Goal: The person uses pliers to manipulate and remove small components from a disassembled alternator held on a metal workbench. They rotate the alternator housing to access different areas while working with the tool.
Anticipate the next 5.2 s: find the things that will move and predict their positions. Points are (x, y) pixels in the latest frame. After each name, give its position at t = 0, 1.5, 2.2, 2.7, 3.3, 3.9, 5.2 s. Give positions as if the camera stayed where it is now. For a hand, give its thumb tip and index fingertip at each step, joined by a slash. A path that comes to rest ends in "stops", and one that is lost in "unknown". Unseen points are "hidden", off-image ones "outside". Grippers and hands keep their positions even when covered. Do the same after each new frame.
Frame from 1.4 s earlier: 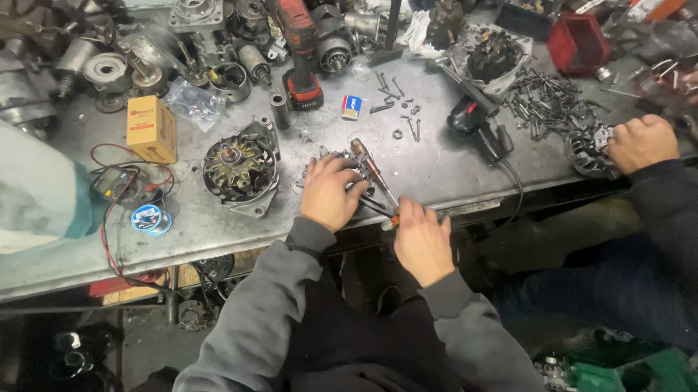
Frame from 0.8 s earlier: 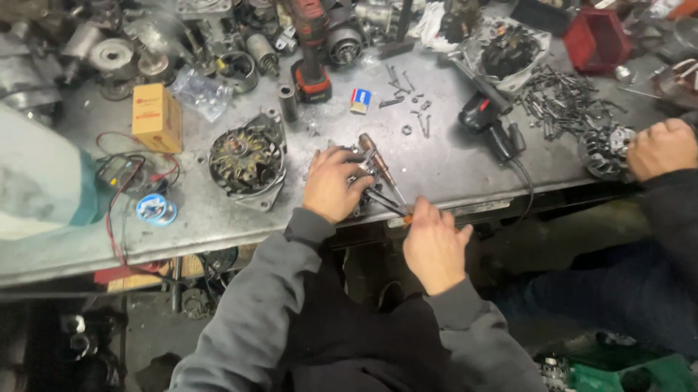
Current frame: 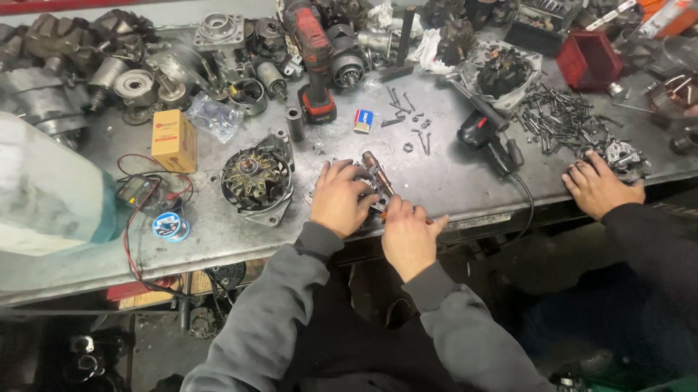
orange-handled long-nose pliers: (385, 213) (390, 207) (425, 209) (394, 208) (386, 207) (389, 204) (417, 228)
alternator rear housing with rectifier: (349, 189) (352, 198) (353, 194) (349, 197) (348, 199) (348, 196) (351, 205)
left hand: (375, 200)/(370, 194) (355, 178)/(351, 172) (369, 227)/(355, 193) (349, 235)/(342, 169) (363, 200)/(355, 182) (377, 186)/(371, 178) (336, 239)/(346, 199)
right hand: (395, 220)/(398, 211) (399, 214)/(401, 202) (439, 222)/(436, 195) (410, 217)/(400, 191) (396, 212)/(392, 197) (400, 211)/(397, 198) (431, 237)/(420, 210)

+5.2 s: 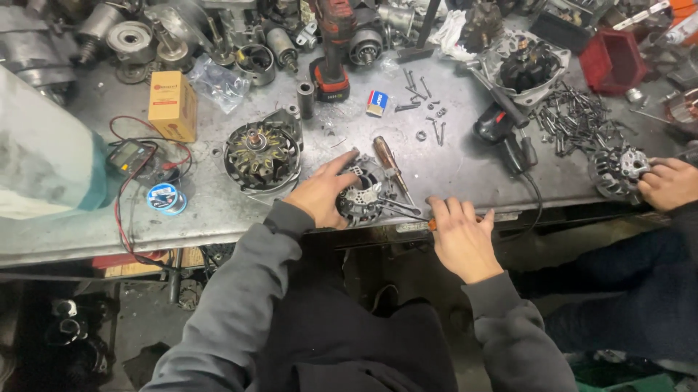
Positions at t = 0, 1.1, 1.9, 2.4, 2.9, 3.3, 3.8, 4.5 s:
orange-handled long-nose pliers: (426, 219) (395, 212) (415, 238) (397, 250) (406, 236) (402, 237) (393, 246) (410, 278)
left hand: (342, 224)/(357, 182) (389, 205)/(392, 191) (360, 190)/(354, 156) (358, 230)/(357, 183) (355, 228)/(354, 188) (356, 226)/(352, 186) (357, 225)/(353, 184) (361, 214)/(362, 204)
right hand: (441, 230)/(432, 201) (406, 221)/(404, 201) (405, 257)/(399, 245) (399, 268)/(405, 238) (417, 247)/(416, 225) (414, 250)/(413, 232) (390, 262)/(397, 237) (402, 295)/(406, 282)

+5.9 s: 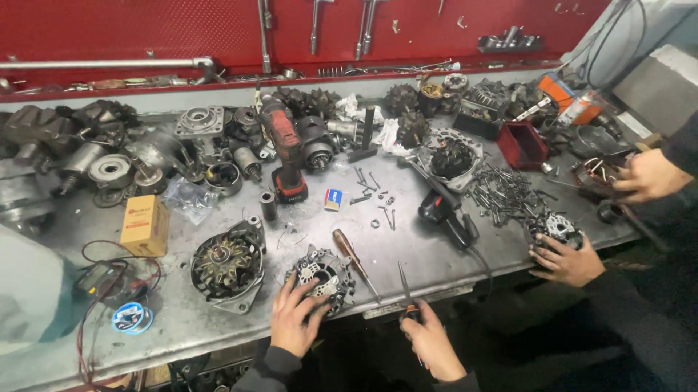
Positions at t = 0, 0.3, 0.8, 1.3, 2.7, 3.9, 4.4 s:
orange-handled long-nose pliers: (410, 304) (394, 314) (411, 351) (383, 353) (387, 360) (414, 389) (401, 385)
left hand: (326, 308)/(325, 299) (330, 310)/(328, 301) (330, 309)/(327, 301) (330, 308)/(330, 298) (318, 308)/(300, 280) (326, 315)/(323, 300) (332, 309)/(330, 299)
right hand: (403, 321)/(403, 305) (389, 330)/(385, 316) (403, 363)/(401, 350) (379, 371)/(373, 355) (391, 386)/(391, 346) outside/(417, 376) outside/(407, 374)

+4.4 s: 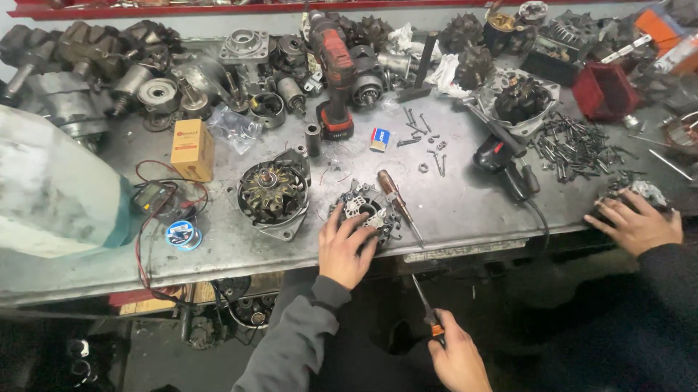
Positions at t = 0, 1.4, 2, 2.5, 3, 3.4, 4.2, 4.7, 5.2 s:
orange-handled long-nose pliers: (432, 320) (385, 240) (388, 242) (419, 239) (424, 240) (428, 247) (431, 251) (405, 241) (388, 245)
left hand: (374, 242)/(373, 232) (353, 254)/(343, 231) (370, 246)/(343, 225) (373, 244)/(353, 223) (371, 247)/(367, 234) (373, 244)/(369, 236) (379, 248)/(368, 226) (376, 245)/(346, 198) (366, 253)/(349, 194)
right hand: (434, 343)/(438, 311) (395, 248)/(394, 237) (392, 250)/(394, 226) (418, 247)/(424, 225) (425, 250)/(430, 227) (427, 257)/(434, 234) (430, 262)/(435, 240) (412, 253)/(408, 224) (398, 255)/(390, 225)

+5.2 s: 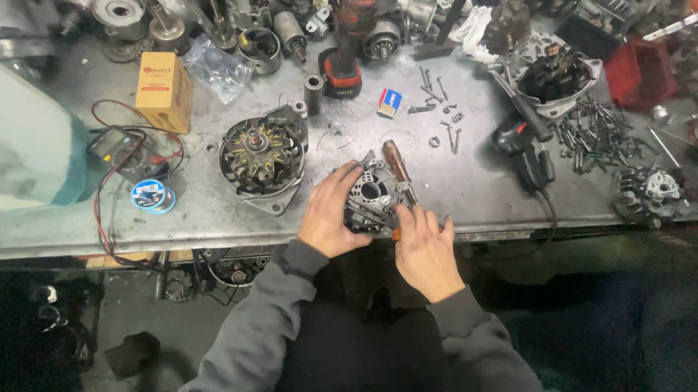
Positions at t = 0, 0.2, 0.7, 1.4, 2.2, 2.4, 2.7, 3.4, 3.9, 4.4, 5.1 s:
orange-handled long-nose pliers: (395, 228) (396, 225) (437, 228) (432, 286) (451, 314) (444, 313) (430, 313) (396, 303) (380, 289) (402, 261) (451, 273)
alternator rear housing with rectifier: (369, 197) (367, 196) (364, 198) (370, 201) (380, 206) (384, 208) (387, 205) (385, 202) (398, 192) (390, 177) (402, 195)
left hand: (369, 236)/(357, 167) (368, 236)/(361, 172) (388, 232)/(381, 219) (394, 232)/(383, 215) (357, 246)/(367, 188) (381, 254)/(374, 198) (376, 233)/(357, 201) (362, 213)/(357, 196) (383, 223)/(391, 164) (394, 214)/(370, 152) (406, 232)/(381, 179)
right hand: (404, 239)/(399, 205) (407, 240)/(402, 202) (438, 245)/(440, 212) (433, 305)/(437, 270) (443, 342)/(439, 311) (437, 341)/(433, 310) (422, 342)/(417, 314) (542, 260)/(532, 240) (665, 180)/(655, 171) outside/(650, 159) (434, 283)/(441, 260)

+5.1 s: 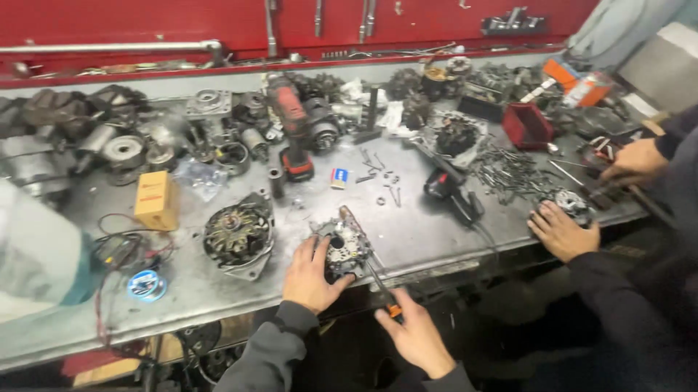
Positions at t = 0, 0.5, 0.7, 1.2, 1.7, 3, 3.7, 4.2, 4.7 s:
orange-handled long-nose pliers: (390, 303) (397, 301) (394, 306) (382, 304) (383, 313) (346, 274) (353, 272) (397, 267) (388, 260)
alternator rear housing with rectifier: (340, 247) (335, 254) (332, 252) (328, 255) (328, 256) (331, 252) (330, 255) (330, 248) (333, 246)
left hand: (349, 276)/(322, 238) (319, 280)/(316, 250) (325, 279)/(317, 254) (331, 281)/(328, 265) (332, 281)/(332, 270) (318, 282)/(305, 245) (335, 281)/(298, 245) (338, 271)/(331, 265) (336, 267)/(330, 263)
right hand: (377, 313)/(383, 295) (393, 311)/(399, 288) (393, 317)/(397, 293) (383, 319)/(386, 292) (381, 326)/(388, 302) (354, 290)/(351, 247) (354, 284)/(355, 249) (381, 278)/(390, 267) (380, 274)/(389, 256)

